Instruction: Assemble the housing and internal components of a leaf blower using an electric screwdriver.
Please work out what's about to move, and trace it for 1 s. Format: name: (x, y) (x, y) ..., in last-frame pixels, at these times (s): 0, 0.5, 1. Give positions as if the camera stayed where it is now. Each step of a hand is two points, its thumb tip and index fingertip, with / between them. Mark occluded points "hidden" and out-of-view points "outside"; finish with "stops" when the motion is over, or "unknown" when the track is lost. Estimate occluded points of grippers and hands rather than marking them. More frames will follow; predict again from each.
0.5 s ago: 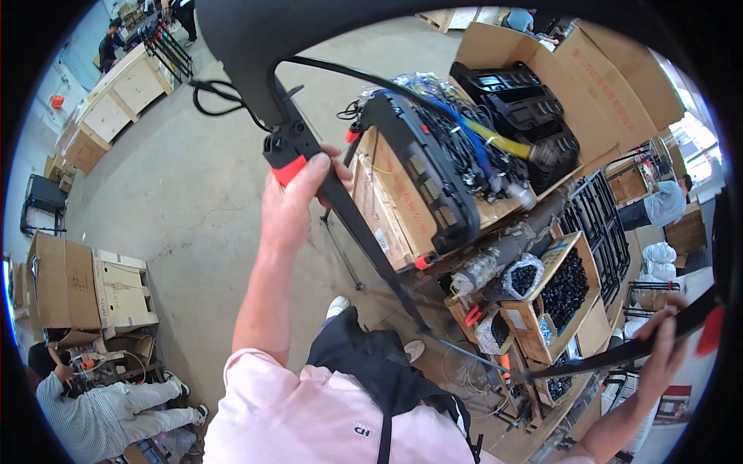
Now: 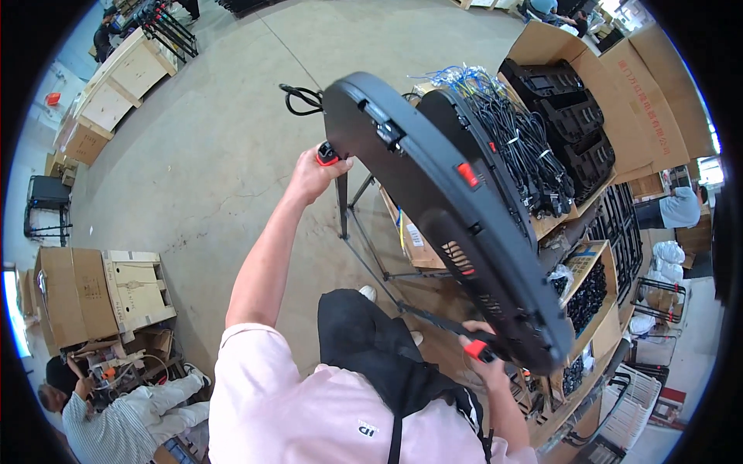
black console housing on a metal frame with red clips: (447, 220) (411, 219) (431, 204)
right hand: (465, 342)/(471, 331) (419, 306)/(424, 297) (431, 313)/(438, 314)

